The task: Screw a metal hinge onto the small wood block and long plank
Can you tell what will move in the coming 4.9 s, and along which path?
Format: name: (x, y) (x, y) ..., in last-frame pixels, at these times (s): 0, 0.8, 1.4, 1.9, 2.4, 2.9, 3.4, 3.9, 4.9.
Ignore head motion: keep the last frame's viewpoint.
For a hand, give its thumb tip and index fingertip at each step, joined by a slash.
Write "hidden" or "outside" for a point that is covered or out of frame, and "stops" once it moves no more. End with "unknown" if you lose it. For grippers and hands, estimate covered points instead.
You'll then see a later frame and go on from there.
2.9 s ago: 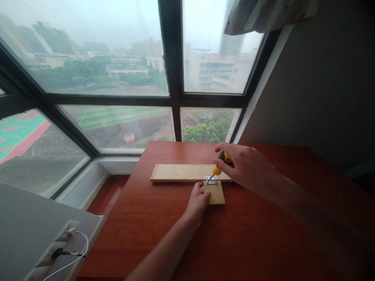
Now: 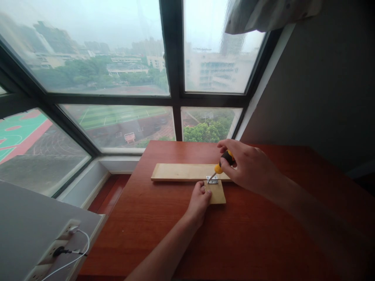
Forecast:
right hand: (224, 159)/(218, 148) (225, 162)/(217, 146) (221, 155)/(223, 154) (224, 157)/(218, 145) (223, 161)/(215, 144) (218, 159)/(216, 147) (217, 156)/(219, 152) (219, 155)/(218, 149) (222, 158)/(220, 145)

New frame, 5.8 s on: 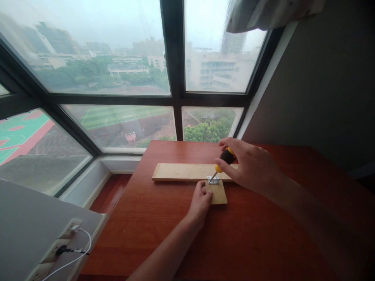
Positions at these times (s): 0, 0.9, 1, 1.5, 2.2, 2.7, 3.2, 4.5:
yellow and black screwdriver: (220, 167) (221, 167) (222, 167) (220, 167) (221, 166) (221, 166) (220, 167) (235, 175)
right hand: (221, 159)/(220, 147) (222, 157)/(222, 148) (224, 157)/(221, 148) (226, 159)/(220, 147) (221, 154)/(220, 148) (222, 156)/(221, 150) (224, 156)/(220, 146) (224, 164)/(216, 154)

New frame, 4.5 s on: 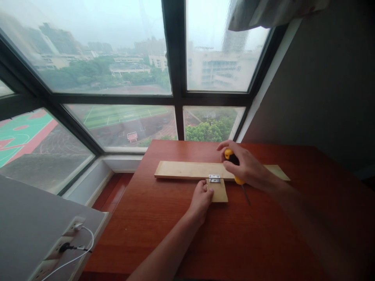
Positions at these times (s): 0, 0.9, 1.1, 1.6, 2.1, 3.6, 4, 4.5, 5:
yellow and black screwdriver: (237, 175) (246, 180) (247, 180) (240, 192) (243, 185) (234, 162) stops
metal screw: (211, 181) (211, 181) (217, 184) (232, 192) stops
right hand: (225, 163)/(218, 154) (214, 178)/(213, 179) (219, 174)/(222, 176) (234, 191)/(236, 194) (238, 184)/(239, 187) (241, 144)/(243, 143) (236, 148)/(238, 145) stops

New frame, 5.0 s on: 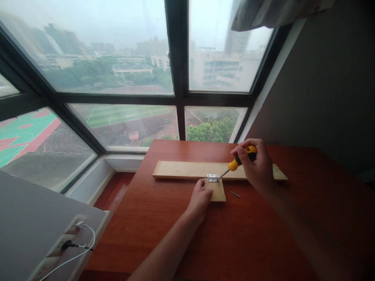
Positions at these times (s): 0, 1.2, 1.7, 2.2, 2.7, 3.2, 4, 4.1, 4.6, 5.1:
right hand: (239, 150)/(242, 148) (232, 155)/(233, 150) (233, 156)/(231, 151) (233, 158)/(229, 144) (234, 162)/(228, 149) (233, 158)/(231, 154) (233, 159)/(228, 152) (235, 162)/(227, 150) (236, 164)/(229, 151) (236, 164)/(230, 152)

